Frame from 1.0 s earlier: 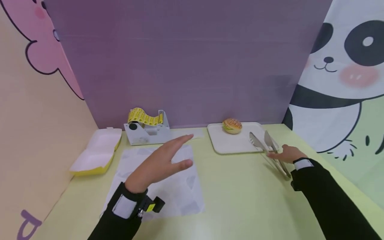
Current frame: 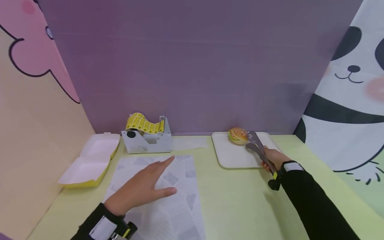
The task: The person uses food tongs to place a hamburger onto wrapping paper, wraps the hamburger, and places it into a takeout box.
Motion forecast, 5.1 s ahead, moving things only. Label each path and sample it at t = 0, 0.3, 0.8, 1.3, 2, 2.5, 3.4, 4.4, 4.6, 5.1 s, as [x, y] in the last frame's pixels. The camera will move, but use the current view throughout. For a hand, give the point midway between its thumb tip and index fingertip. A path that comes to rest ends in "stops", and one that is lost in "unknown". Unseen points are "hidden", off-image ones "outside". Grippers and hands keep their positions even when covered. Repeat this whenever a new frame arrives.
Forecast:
metal food tongs: [262, 153] [253, 148] [243, 146] [243, 146] [241, 147] [242, 147] [190, 178] [183, 188] [183, 187] [180, 185]
sesame bun hamburger: [238, 136] [238, 136] [238, 136] [232, 134] [232, 136] [230, 133] [162, 169] [152, 184] [153, 182] [156, 180]
left hand: [176, 172] [169, 171] [166, 172] [165, 172] [165, 174] [162, 175] [150, 174] [140, 184] [139, 185] unknown
right hand: [262, 152] [252, 149] [242, 145] [242, 146] [243, 149] [242, 149] [194, 180] [184, 190] stops

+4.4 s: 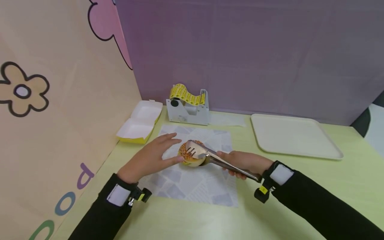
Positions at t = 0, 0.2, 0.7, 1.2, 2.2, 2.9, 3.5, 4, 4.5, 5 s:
metal food tongs: [221, 161] [221, 160] [219, 157] [222, 157] [231, 152] [258, 140] [311, 140] [327, 153] [321, 150] [332, 161]
sesame bun hamburger: [192, 153] [193, 151] [196, 150] [198, 151] [205, 150] stops
right hand: [222, 163] [221, 162] [222, 161] [228, 167] [236, 159] [264, 148] [311, 148] [332, 163] [313, 153] [230, 182]

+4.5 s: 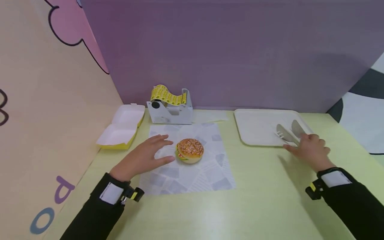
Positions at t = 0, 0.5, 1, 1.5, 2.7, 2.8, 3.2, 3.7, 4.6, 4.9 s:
metal food tongs: [298, 139] [308, 148] stops
sesame bun hamburger: [190, 151] [190, 151] [190, 151] [195, 155] [225, 177] stops
newsprint-pattern wrapping paper: [187, 157] [187, 157] [186, 158] [191, 164] [217, 187] [218, 187] [218, 187] [221, 188] stops
left hand: [173, 151] [160, 143] [158, 145] [155, 157] [172, 195] [174, 190] [196, 146] [201, 147] [210, 137] [217, 137]
right hand: [292, 142] [214, 178] [210, 186] [223, 185] [258, 194] [257, 192] [239, 151] [228, 141] stops

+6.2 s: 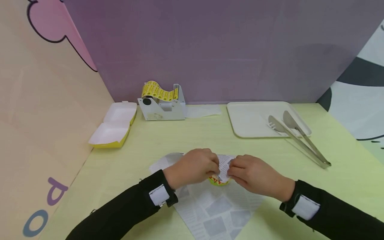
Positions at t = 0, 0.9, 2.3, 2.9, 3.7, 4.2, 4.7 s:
newsprint-pattern wrapping paper: [218, 190] [216, 189] [212, 187] [210, 185] [210, 182] [210, 180] [209, 174]
left hand: [219, 174] [219, 178] [219, 171] [214, 170] [215, 168] [218, 166] [215, 168]
right hand: [229, 175] [227, 182] [216, 239] [215, 229] [214, 210] [212, 216] [216, 187]

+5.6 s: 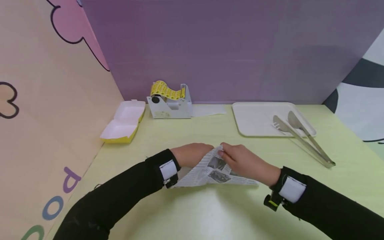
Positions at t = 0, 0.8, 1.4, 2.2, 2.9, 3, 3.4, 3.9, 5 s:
newsprint-pattern wrapping paper: [215, 171] [209, 169] [204, 172] [204, 174] [205, 175] [205, 175] [204, 175] [204, 175] [208, 179]
left hand: [219, 162] [207, 141] [202, 170] [202, 170] [202, 171] [202, 171] [203, 172] [203, 170] [207, 171]
right hand: [221, 155] [217, 150] [210, 152] [211, 155] [208, 153] [208, 155] [204, 163] stops

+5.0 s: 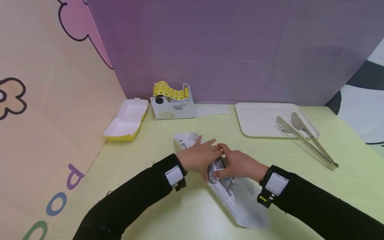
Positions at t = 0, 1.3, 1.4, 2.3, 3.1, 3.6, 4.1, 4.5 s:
newsprint-pattern wrapping paper: [220, 177] [209, 175] [209, 175] [217, 164] [216, 162] [215, 161] stops
right hand: [216, 160] [229, 164] [230, 166] [226, 168] [250, 141] [250, 140] [242, 129] [226, 127]

